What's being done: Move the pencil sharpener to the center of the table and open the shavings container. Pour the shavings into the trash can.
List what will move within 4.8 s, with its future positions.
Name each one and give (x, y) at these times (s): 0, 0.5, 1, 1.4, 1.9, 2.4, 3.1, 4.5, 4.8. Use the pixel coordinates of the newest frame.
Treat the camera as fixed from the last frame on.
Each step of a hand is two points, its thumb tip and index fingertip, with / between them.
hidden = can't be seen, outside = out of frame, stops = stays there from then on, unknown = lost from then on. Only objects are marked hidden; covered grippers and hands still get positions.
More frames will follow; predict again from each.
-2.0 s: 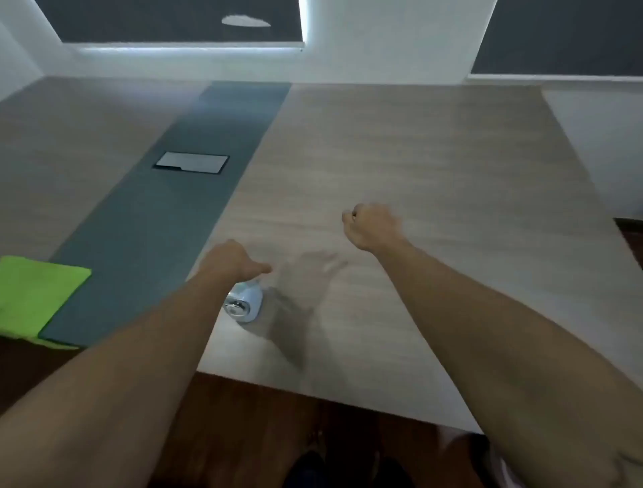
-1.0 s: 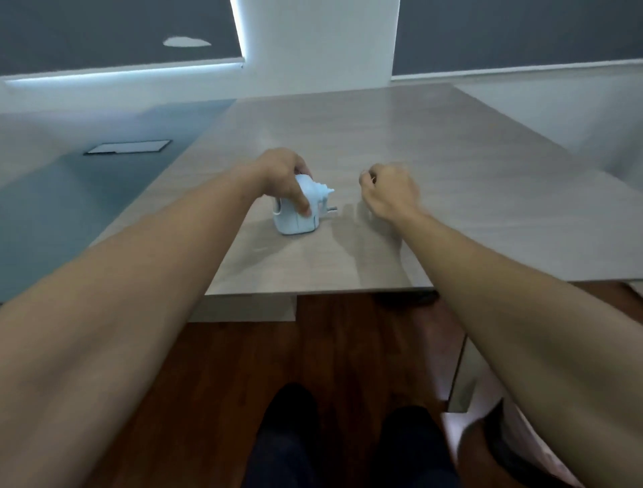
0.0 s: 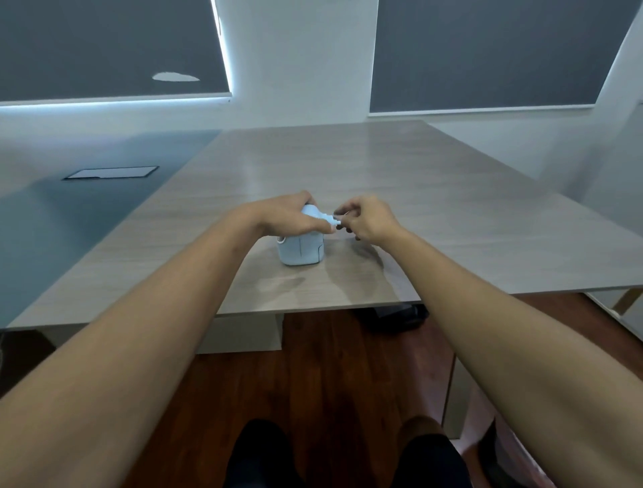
small light blue shavings drawer: hidden hidden (319, 252) (318, 252) (319, 251) (336, 246) (418, 241) outside (610, 446)
left hand: (333, 226)/(317, 216) (335, 201)/(328, 213) (333, 206)/(327, 217) (332, 206)/(328, 215) (332, 206)/(329, 215) (330, 205)/(327, 216) (366, 197)/(345, 186) (638, 455)/(633, 425) (565, 433)/(551, 404)
right hand: (339, 220)/(338, 216) (337, 193)/(336, 187) (327, 253)/(332, 229) (313, 257)/(318, 235) (317, 257)/(315, 231) (346, 258)/(350, 236) (435, 258)/(437, 232) outside (625, 471)/(632, 451)

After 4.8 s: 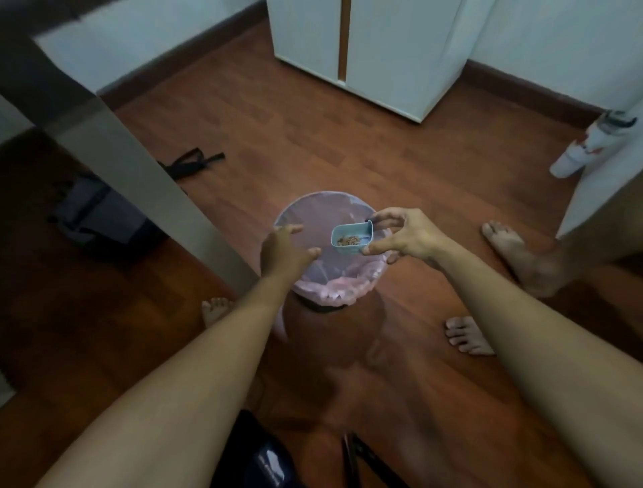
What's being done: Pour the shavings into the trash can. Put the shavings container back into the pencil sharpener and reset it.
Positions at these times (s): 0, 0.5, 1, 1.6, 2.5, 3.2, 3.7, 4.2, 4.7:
small light blue shavings drawer: (352, 236) (335, 251) (334, 253) (323, 254) (330, 249) (297, 230) hidden hidden hidden
left hand: (319, 252)/(300, 229) (285, 268)/(269, 243) (292, 274)/(277, 248) (291, 278)/(276, 249) (289, 269)/(277, 245) (206, 259)/(181, 240) unknown
right hand: (365, 255)/(367, 226) (341, 265)/(345, 238) (331, 271)/(331, 245) (319, 269)/(322, 243) (319, 262)/(332, 240) (314, 251)/(319, 207) unknown

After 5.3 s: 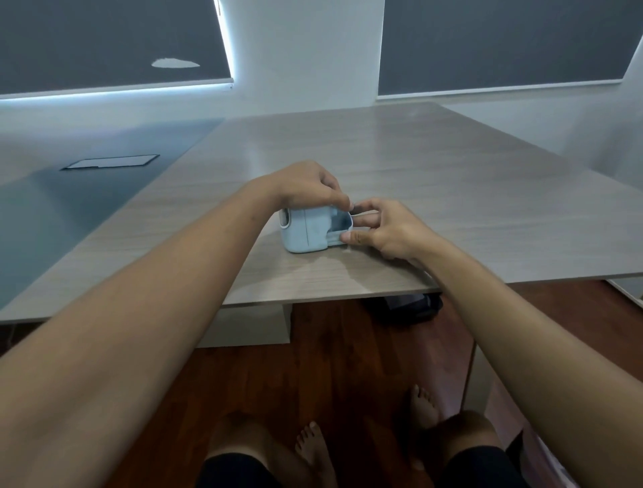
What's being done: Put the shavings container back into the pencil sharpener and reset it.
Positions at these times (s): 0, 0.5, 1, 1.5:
light blue crank pencil sharpener: (305, 223) (308, 222) (304, 217) (186, 231)
small light blue shavings drawer: (339, 230) (331, 235) (325, 232) hidden
left hand: (350, 206)/(344, 208) (356, 187)/(336, 193) (304, 209)/(302, 188) (196, 223)/(173, 201)
right hand: (341, 240)/(348, 214) (326, 245)/(333, 230) (323, 229)/(329, 220) (213, 244)/(218, 224)

